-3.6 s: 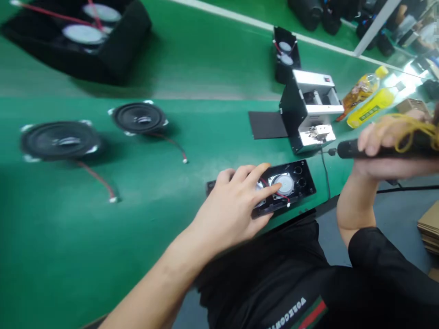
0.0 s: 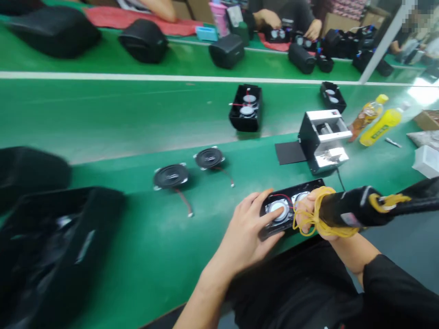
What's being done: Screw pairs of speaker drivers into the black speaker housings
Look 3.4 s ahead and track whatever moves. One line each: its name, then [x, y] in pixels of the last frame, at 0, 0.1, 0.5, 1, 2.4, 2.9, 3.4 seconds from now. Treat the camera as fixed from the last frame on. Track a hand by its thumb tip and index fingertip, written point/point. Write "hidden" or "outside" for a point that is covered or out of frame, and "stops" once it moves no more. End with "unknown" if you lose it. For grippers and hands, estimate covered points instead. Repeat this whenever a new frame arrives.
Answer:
black electric screwdriver with yellow bands: hidden [383, 199] [401, 116] [388, 125] [398, 128] [354, 159] [299, 199]
left hand: [279, 227]/[284, 211] [275, 225]/[282, 208] [268, 226]/[276, 209] [266, 226]/[275, 210] [270, 231]/[277, 209] [279, 230]/[281, 210] [283, 228]/[284, 211]

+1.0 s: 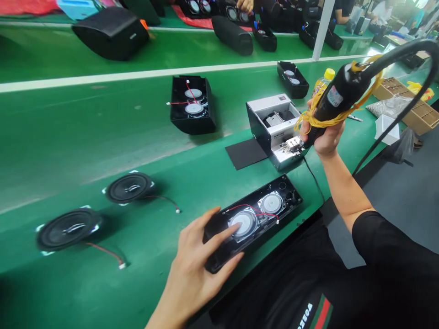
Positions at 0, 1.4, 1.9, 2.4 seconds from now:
black electric screwdriver with yellow bands: [333, 103] [339, 106] [294, 156] [230, 227]
left hand: [232, 246]/[238, 225] [237, 250]/[240, 224] [246, 246]/[244, 224] [250, 243]/[248, 223]
right hand: [336, 112]/[307, 117] [343, 113]/[309, 103] unknown

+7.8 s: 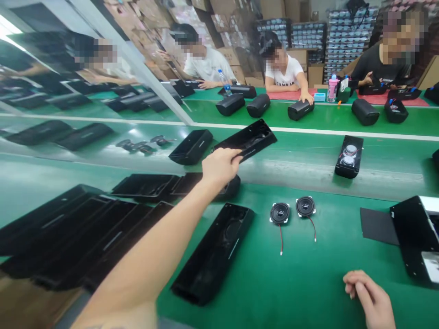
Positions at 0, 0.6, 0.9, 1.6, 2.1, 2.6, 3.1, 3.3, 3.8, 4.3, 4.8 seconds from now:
black speaker housing: [246, 143] [345, 292] [349, 295] [348, 291] stops
speaker driver with red wire: [280, 213] [280, 213] [280, 213] [283, 205] [316, 293] [336, 293] [340, 287] [339, 287] [336, 286] stops
speaker driver with red wire: [305, 207] [305, 207] [324, 214] [389, 240] [379, 289] [369, 291] [354, 286] [354, 283] [357, 284] stops
left hand: [239, 156]/[240, 153] [321, 321]/[337, 320] [334, 324]/[343, 311] [292, 207]/[284, 198] [305, 300]/[312, 266] [326, 299]/[332, 275] [336, 294]/[336, 265] [330, 297]/[336, 258] [328, 296]/[331, 267] stops
right hand: [353, 280]/[343, 286] [323, 165]/[324, 168] unknown

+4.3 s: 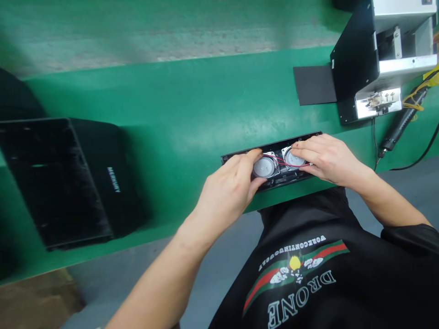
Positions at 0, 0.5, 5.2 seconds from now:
left hand: [263, 176]/[262, 153] [262, 176]/[263, 153] outside

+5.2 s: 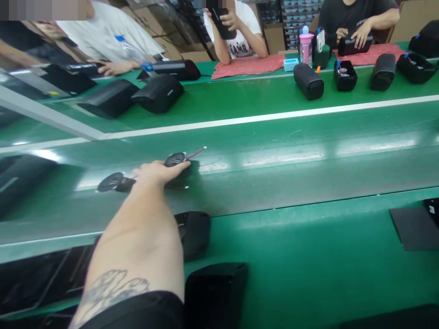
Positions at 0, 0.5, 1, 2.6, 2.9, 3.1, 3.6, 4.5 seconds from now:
black speaker housing: hidden outside outside outside outside outside outside [394, 322]
speaker driver with red wire: [176, 160] [169, 144] [282, 215] [308, 238] stops
speaker driver with red wire: [112, 183] [112, 183] [112, 183] [177, 173] [224, 179] [278, 196] [299, 204] [322, 218]
left hand: [189, 162]/[178, 157] [184, 150]/[166, 146] [292, 229]/[275, 201] [190, 170]/[179, 164] [236, 182]/[228, 165] [286, 203]/[280, 179] [314, 207]/[293, 183] outside/[414, 311]

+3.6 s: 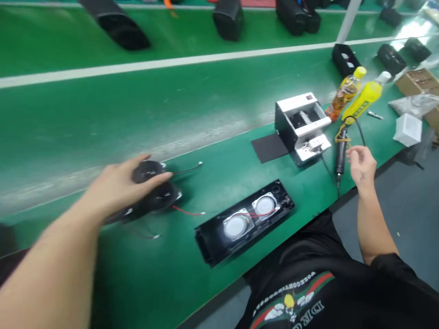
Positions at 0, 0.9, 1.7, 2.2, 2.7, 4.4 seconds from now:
black electric screwdriver with yellow bands: [341, 154] [375, 144] [339, 107] [353, 133] [304, 139] [349, 125]
black speaker housing: [245, 222] [239, 221] [255, 209] stops
speaker driver with red wire: [148, 172] [160, 172] stops
left hand: [171, 169]/[150, 156] [255, 224]/[261, 206] [277, 214]/[283, 194] stops
right hand: [352, 150]/[348, 151] [399, 129]/[371, 125] [355, 103]/[326, 110] [393, 116]/[332, 125] [329, 139]/[290, 143] [342, 146]/[304, 148]

